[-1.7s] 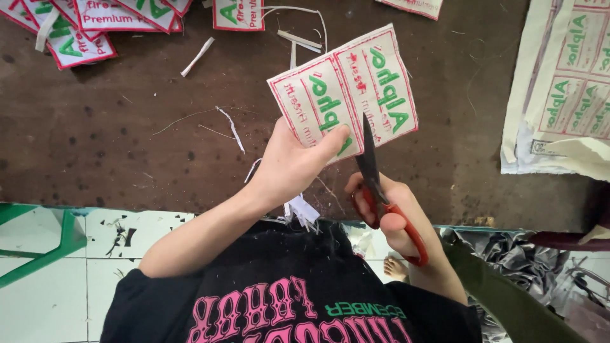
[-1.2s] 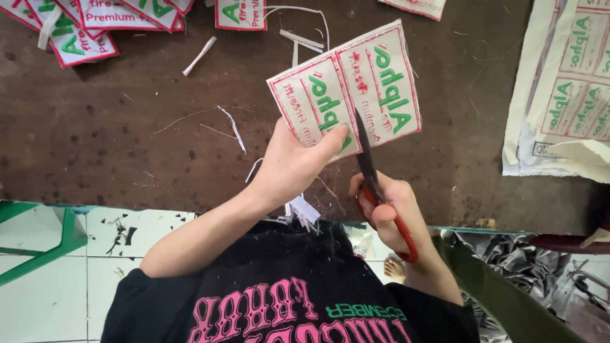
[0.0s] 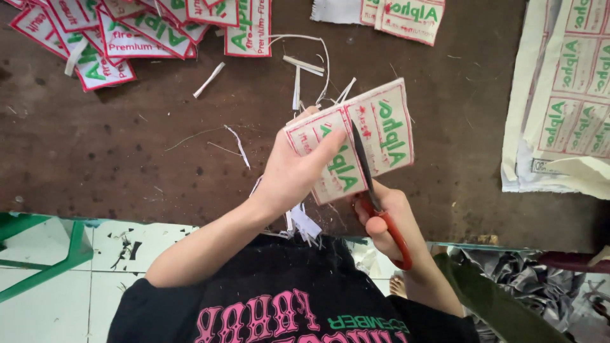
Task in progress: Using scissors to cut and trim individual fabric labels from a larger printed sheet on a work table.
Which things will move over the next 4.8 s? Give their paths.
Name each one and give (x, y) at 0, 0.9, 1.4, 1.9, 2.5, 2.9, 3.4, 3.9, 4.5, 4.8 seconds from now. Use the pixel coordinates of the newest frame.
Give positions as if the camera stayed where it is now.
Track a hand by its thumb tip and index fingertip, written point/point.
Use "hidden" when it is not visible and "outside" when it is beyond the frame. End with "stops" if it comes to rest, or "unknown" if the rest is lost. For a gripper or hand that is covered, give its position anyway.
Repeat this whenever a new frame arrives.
red-handled scissors: (373, 200) (373, 201) (368, 196) (369, 193) (377, 202) (373, 193) (376, 189) (415, 207) (410, 213) (409, 211)
white Alpha fabric label with red border: (326, 154) (331, 155) (334, 165) (335, 165) (342, 175) (339, 168) (336, 164) (336, 181) (337, 186) (333, 184)
white Alpha fabric label with red border: (381, 127) (384, 135) (391, 152) (388, 147) (399, 152) (400, 152) (392, 152) (363, 147) stops
left hand: (341, 132)/(341, 129) (341, 141)/(339, 140) (345, 151)/(343, 150) (346, 149)/(344, 149) (358, 159)/(356, 160) (356, 156)/(352, 160) (362, 151)/(365, 144) (352, 173)/(361, 180) (352, 193)/(374, 188) (350, 189)/(361, 186)
right hand: (377, 238)/(355, 219) (390, 237)/(351, 225) (372, 217)/(360, 223) (378, 223)/(353, 223) (391, 235)/(356, 226) (391, 221)/(359, 218) (402, 217)/(357, 223) (383, 252)/(405, 174) (375, 261)/(399, 189) (373, 253)/(398, 192)

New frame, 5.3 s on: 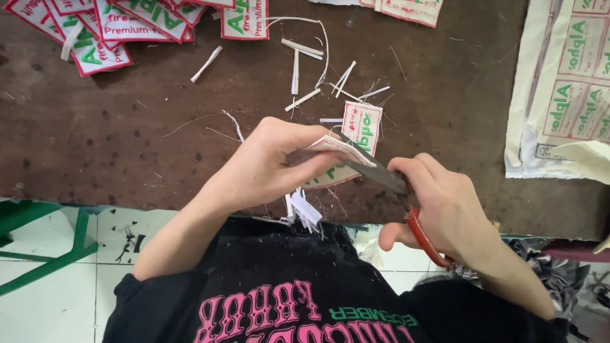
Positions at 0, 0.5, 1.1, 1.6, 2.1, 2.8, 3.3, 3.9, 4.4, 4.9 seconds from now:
red-handled scissors: (405, 192) (403, 191) (398, 189) (390, 186) (397, 180) (460, 142) (414, 188) (400, 180) stops
white Alpha fabric label with red border: (333, 162) (331, 165) (332, 171) (331, 177) (333, 174) (376, 148) (289, 113) (307, 114) stops
left hand: (341, 156)/(350, 158) (334, 155)/(352, 160) (341, 164)/(332, 171) (341, 159)/(327, 177) (342, 157)/(345, 165) (331, 189)/(344, 156) (308, 119)/(329, 128) (345, 140)/(350, 148) (346, 143)/(351, 141) (344, 145)/(349, 143)
right hand: (374, 244)/(392, 172) (367, 246)/(387, 173) (362, 235)/(388, 173) (361, 229)/(380, 167) (375, 221)/(382, 179) (412, 153)/(421, 121) (375, 221)/(401, 154) (362, 214)/(390, 155) (369, 226)/(387, 160) (364, 224)/(392, 156)

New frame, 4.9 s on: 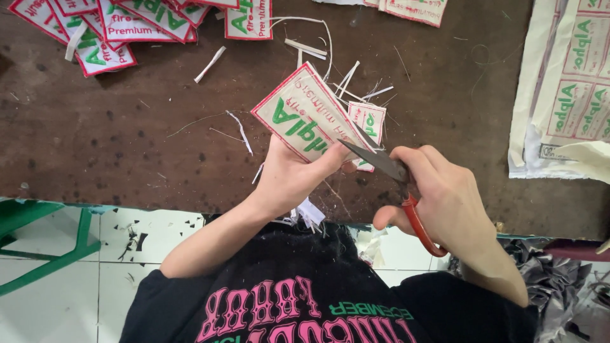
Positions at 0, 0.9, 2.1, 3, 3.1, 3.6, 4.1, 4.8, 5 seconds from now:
red-handled scissors: (404, 183) (395, 183) (390, 179) (383, 174) (382, 173) (379, 164) (372, 163) (397, 144) (408, 141)
white Alpha fabric label with red border: (308, 114) (308, 122) (301, 124) (311, 127) (318, 132) (319, 131) (324, 142) (313, 122) (356, 137)
left hand: (348, 146)/(353, 144) (351, 151)/(353, 141) (345, 151)/(349, 140) (335, 141)/(335, 125) (342, 145)/(344, 127) (320, 121)/(319, 106) (327, 126)/(325, 118) (329, 125)/(330, 117) (374, 169)/(379, 165)
right hand: (367, 225)/(396, 157) (361, 226)/(382, 157) (355, 223)/(374, 154) (348, 219)/(371, 154) (346, 220)/(370, 149) (346, 206)/(367, 148) (340, 201)/(361, 144) (409, 158)/(359, 140) (386, 151)/(356, 135)

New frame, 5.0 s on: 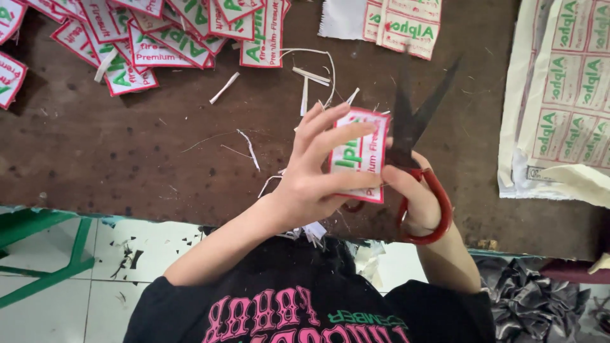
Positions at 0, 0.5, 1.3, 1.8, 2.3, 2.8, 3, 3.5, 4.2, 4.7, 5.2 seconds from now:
red-handled scissors: (405, 159) (410, 162) (425, 161) (438, 149) (409, 183) (407, 191) (406, 191) (417, 192) (404, 196) (430, 201) (445, 212)
white Alpha fabric label with red border: (358, 154) (369, 155) (352, 178) (348, 168) (321, 150) (328, 162) (326, 163) (322, 162) (319, 166) (292, 110) hidden
left hand: (375, 183)/(379, 180) (365, 169)/(358, 153) (347, 174)/(348, 171) (356, 206)/(369, 186) (349, 151)/(355, 178) (367, 168)/(369, 163) (366, 171)/(367, 165) (366, 166)/(370, 162) (366, 170)/(365, 168) (312, 129)/(315, 142) unknown
right hand: (385, 168)/(358, 153) (368, 166)/(370, 147) (380, 165)/(384, 141) (403, 151)/(402, 133) (371, 209)/(406, 148) (368, 220)/(407, 167) (366, 220)/(408, 174) (377, 230)/(412, 167) (365, 227)/(401, 177) (419, 206)/(398, 196) (441, 221)/(412, 206)

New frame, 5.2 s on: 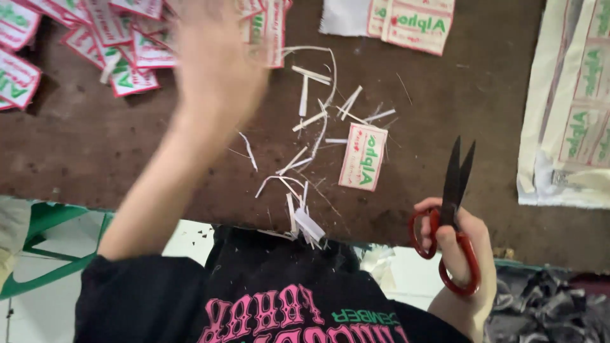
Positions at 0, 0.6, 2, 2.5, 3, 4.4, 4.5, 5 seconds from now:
red-handled scissors: (449, 217) (428, 228) (413, 226) (420, 201) (420, 202) (416, 199) (414, 198) (409, 196)
white Alpha fabric label with red border: (363, 156) (383, 153) (381, 96) (395, 113) (398, 113) (409, 132) (410, 141) (400, 151)
right hand: (442, 227)/(415, 209) (413, 232)/(397, 224) (409, 243)/(388, 232) (375, 223)/(423, 168) (376, 222)/(421, 178) (379, 221)/(414, 180) (377, 223)/(412, 177) (373, 221)/(403, 174)

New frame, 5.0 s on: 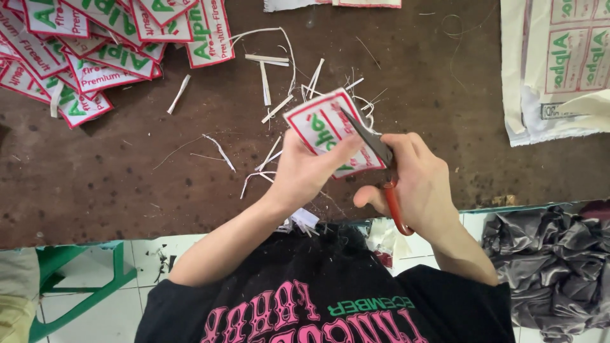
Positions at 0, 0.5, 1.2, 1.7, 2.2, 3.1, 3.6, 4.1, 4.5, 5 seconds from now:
red-handled scissors: (389, 168) (385, 159) (373, 158) (385, 161) (383, 178) (382, 183) (384, 180) (382, 182) (380, 179) (385, 178)
white Alpha fabric label with red border: (334, 133) (333, 133) (330, 139) (321, 143) (306, 162) (304, 170) (303, 168) (300, 171) (302, 173) (310, 170)
left hand: (357, 137)/(357, 134) (347, 135)/(346, 115) (337, 116)/(335, 109) (329, 118)/(329, 108) (320, 150)/(319, 144) (310, 157)/(311, 170) (320, 162)/(332, 156) (311, 160)/(321, 162) (317, 162)/(323, 163) (314, 149)/(297, 169)
right hand: (356, 201)/(381, 146) (349, 190)/(379, 140) (339, 190)/(368, 135) (360, 197)/(366, 150) (349, 217)/(371, 151) (351, 218)/(376, 167) (349, 226)/(371, 157) (348, 224)/(375, 164) (346, 223)/(372, 164) (352, 216)/(376, 163)

